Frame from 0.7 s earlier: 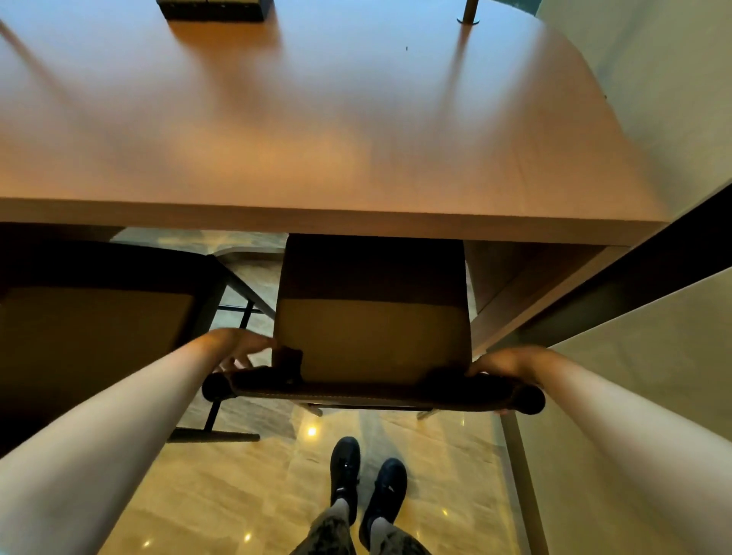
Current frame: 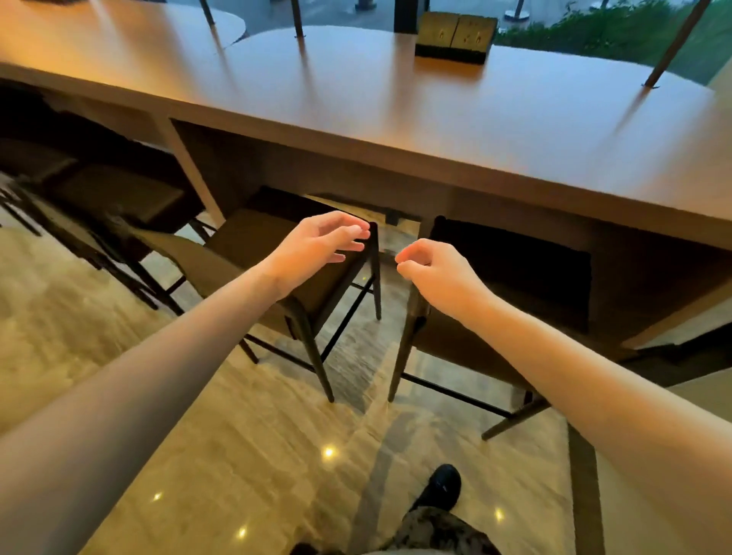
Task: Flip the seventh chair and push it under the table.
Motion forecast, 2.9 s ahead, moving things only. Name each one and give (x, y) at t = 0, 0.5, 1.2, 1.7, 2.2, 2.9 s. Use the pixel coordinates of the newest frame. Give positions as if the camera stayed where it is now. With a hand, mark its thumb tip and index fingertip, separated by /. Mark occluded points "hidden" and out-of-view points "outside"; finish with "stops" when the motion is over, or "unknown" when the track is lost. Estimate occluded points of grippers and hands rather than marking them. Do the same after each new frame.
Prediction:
brown chair with dark legs: (265, 254) (265, 254) (275, 262) (278, 264) (300, 247) (306, 252)
left hand: (359, 226)/(370, 227) (129, 241)/(151, 244) (143, 210)/(129, 215) (163, 244)/(150, 251) (190, 218)/(183, 223) (203, 220)/(200, 227)
right hand: (399, 258)/(393, 255) (265, 280)/(271, 281) (269, 279)/(281, 300) (271, 298)/(268, 304) (314, 266)/(315, 274) (324, 265)/(328, 278)

